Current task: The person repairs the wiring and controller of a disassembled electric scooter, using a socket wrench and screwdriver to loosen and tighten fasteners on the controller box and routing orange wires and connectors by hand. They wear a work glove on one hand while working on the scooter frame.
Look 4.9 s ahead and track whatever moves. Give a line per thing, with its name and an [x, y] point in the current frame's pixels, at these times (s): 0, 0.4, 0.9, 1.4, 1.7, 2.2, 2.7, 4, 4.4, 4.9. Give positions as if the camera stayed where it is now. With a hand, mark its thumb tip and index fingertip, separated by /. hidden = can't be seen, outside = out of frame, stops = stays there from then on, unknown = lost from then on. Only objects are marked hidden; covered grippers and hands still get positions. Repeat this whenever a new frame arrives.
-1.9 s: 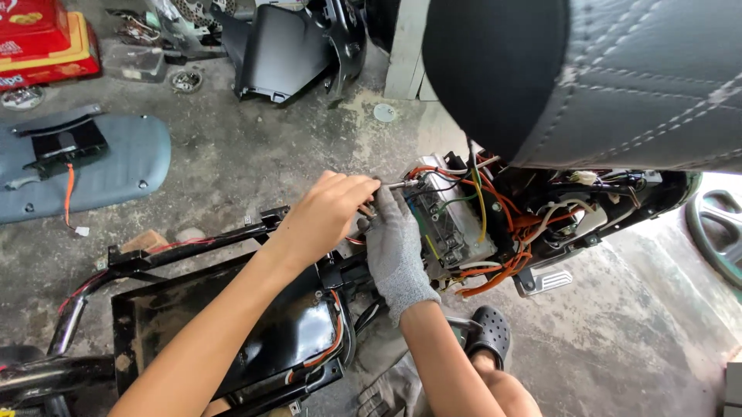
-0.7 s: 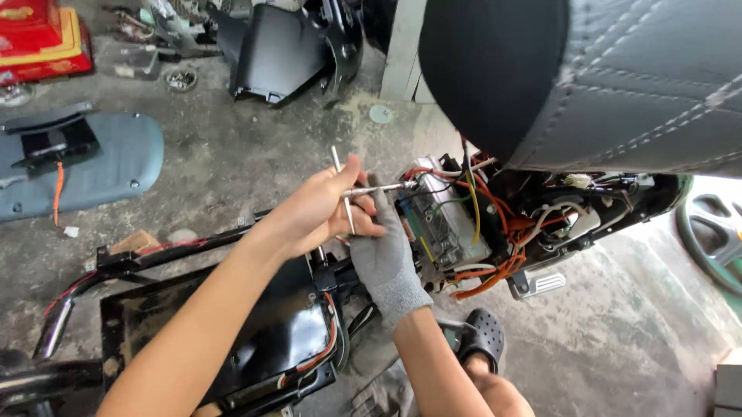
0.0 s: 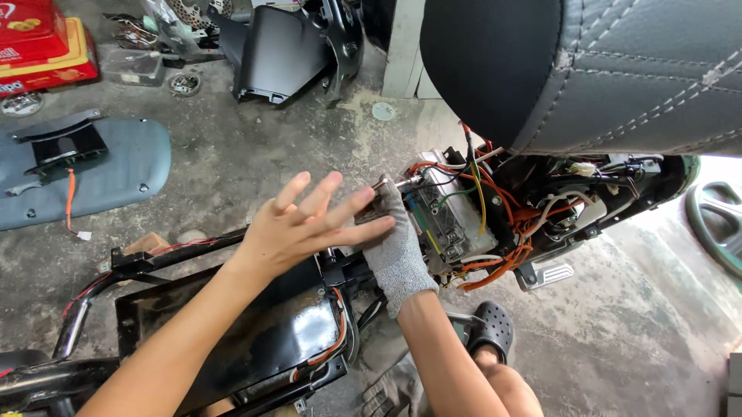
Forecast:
T-handle socket wrench: [380, 193] [371, 204] [375, 199] [374, 194] [363, 195] [364, 207] [368, 203] [340, 191] [324, 201] [309, 269]
left hand: [326, 197]/[387, 207] [352, 191]/[342, 209] [298, 164]/[309, 141] [353, 197]/[357, 185] [334, 176]/[327, 228] [302, 171]/[351, 157] [347, 212]/[353, 197] [367, 193]/[386, 172] [392, 186]/[392, 175] [385, 177]/[387, 174]
right hand: [391, 192]/[375, 187] [389, 186]/[370, 173] [392, 188]/[384, 193] [392, 188]/[375, 182] [383, 191]/[380, 167] [390, 189]/[378, 191] [394, 185]/[371, 184] [369, 186]/[355, 186] [346, 195]/[327, 196] [316, 243]/[299, 259]

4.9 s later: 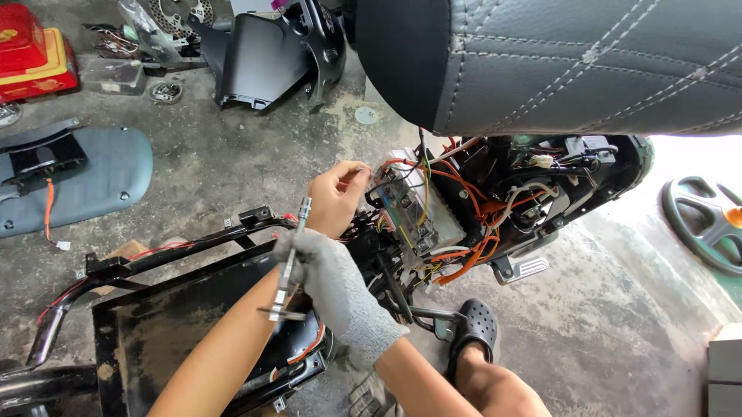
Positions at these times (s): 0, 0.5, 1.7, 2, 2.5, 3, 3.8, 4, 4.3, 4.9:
T-handle socket wrench: [290, 261] [324, 291] [455, 175] [445, 165] [427, 167] [423, 170] stops
small metal bolt: [370, 174] [352, 177] [373, 167] [391, 178] [388, 171] [384, 166] [380, 169] [380, 169] [379, 170] hidden
left hand: [365, 173]/[368, 171] [354, 183]/[357, 170] [369, 169]/[371, 166] [385, 181]/[388, 176] [381, 174]/[384, 167] [378, 173]/[383, 164] [379, 175]/[373, 169] [376, 175]/[374, 168] [374, 175]/[375, 170] [362, 174]/[368, 171]
right hand: [296, 235]/[280, 251] [328, 263]/[313, 279] [431, 185]/[427, 172] [426, 185]/[421, 175] [413, 186]/[411, 186] [410, 189]/[411, 189] stops

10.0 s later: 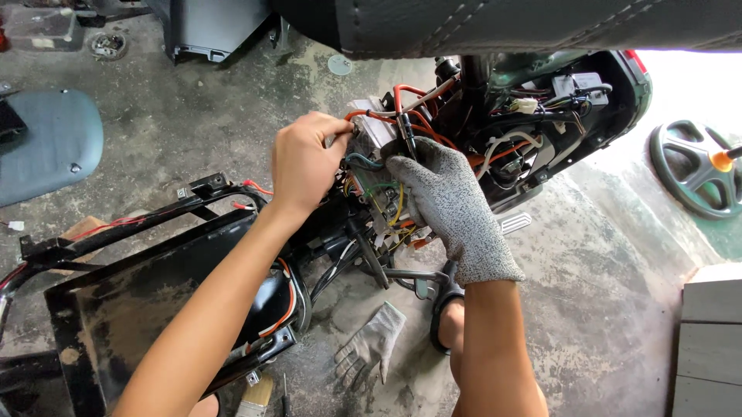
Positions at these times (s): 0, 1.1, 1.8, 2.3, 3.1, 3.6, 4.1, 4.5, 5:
T-handle socket wrench: [407, 137] [404, 135] [444, 129] [461, 134] [489, 134] [484, 138] [479, 136] [474, 139] [475, 148]
black cable with colored wires and white connector: [369, 162] [369, 162] [369, 162] [365, 151] [356, 156] [360, 152] [356, 143] [353, 141] [339, 117]
left hand: [349, 134]/[349, 126] [350, 128]/[340, 127] [321, 133]/[327, 128] [342, 163]/[337, 155] [327, 155]/[324, 150] [346, 159]/[331, 157] [346, 157]/[344, 168] [345, 152]/[340, 164] [341, 150]/[333, 165]
right hand: [391, 160]/[388, 162] [390, 157]/[385, 157] [439, 146]/[424, 153] [456, 150]/[441, 158] [486, 151]/[465, 156] [479, 155]/[461, 150] [475, 153]/[455, 157] [472, 154]/[452, 154] [472, 160]/[450, 167]

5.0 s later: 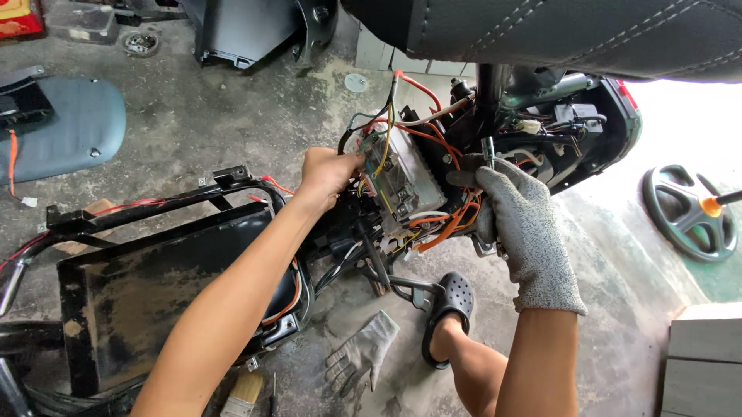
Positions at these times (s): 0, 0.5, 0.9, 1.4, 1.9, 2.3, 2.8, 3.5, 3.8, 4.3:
T-handle socket wrench: [489, 158] [490, 154] [476, 150] [424, 175] [421, 178] [423, 178] [424, 180] [426, 180] [428, 182] [437, 174]
black cable with colored wires and white connector: [365, 124] [359, 117] [354, 109] [364, 109] [367, 113] [367, 109] [370, 112] [368, 113] [366, 111] [341, 106]
left hand: [361, 156]/[353, 169] [357, 153]/[349, 165] [352, 150]/[348, 158] [359, 149]/[352, 159] [363, 147]/[358, 158] [361, 148]/[357, 157] [362, 150]/[359, 158] [365, 166]/[358, 163] [365, 169]/[355, 163] [331, 150]/[331, 150]
right hand: [486, 168]/[464, 174] [486, 165]/[458, 174] [468, 168]/[449, 174] [401, 183]/[419, 162] [404, 181]/[418, 170] [403, 181]/[418, 174] [406, 179]/[420, 176] [408, 180]/[420, 178] [407, 182]/[423, 174] [418, 182]/[433, 176]

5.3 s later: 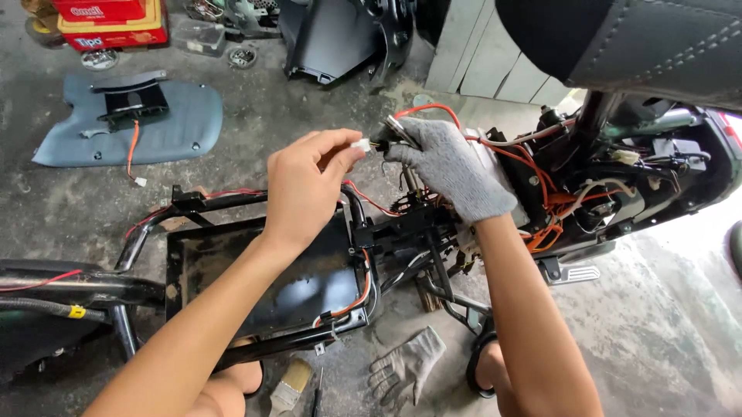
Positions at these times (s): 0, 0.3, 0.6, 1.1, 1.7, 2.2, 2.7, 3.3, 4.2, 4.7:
T-handle socket wrench: [402, 132] [406, 149] [396, 174] [413, 209] [416, 223] [413, 227] [417, 224] [423, 236] [526, 306] hidden
black cable with colored wires and white connector: [380, 145] [372, 159] [371, 181] [382, 212] [380, 208] [382, 212] [385, 211] [386, 219] [351, 39] hidden
left hand: [358, 149]/[354, 135] [344, 156]/[346, 141] [343, 179]/[350, 164] [356, 216]/[358, 199] [352, 213]/[356, 199] [363, 215]/[356, 201] [363, 218]/[360, 201] [368, 227]/[373, 211] outside [350, 113]/[348, 111]
right hand: [391, 151]/[391, 127] [387, 168]/[380, 158] [380, 198]/[375, 187] [392, 220]/[383, 201] [387, 219]/[386, 193] [386, 220]/[381, 192] [390, 217]/[386, 186] [403, 227]/[397, 200] [514, 271]/[513, 242] unknown

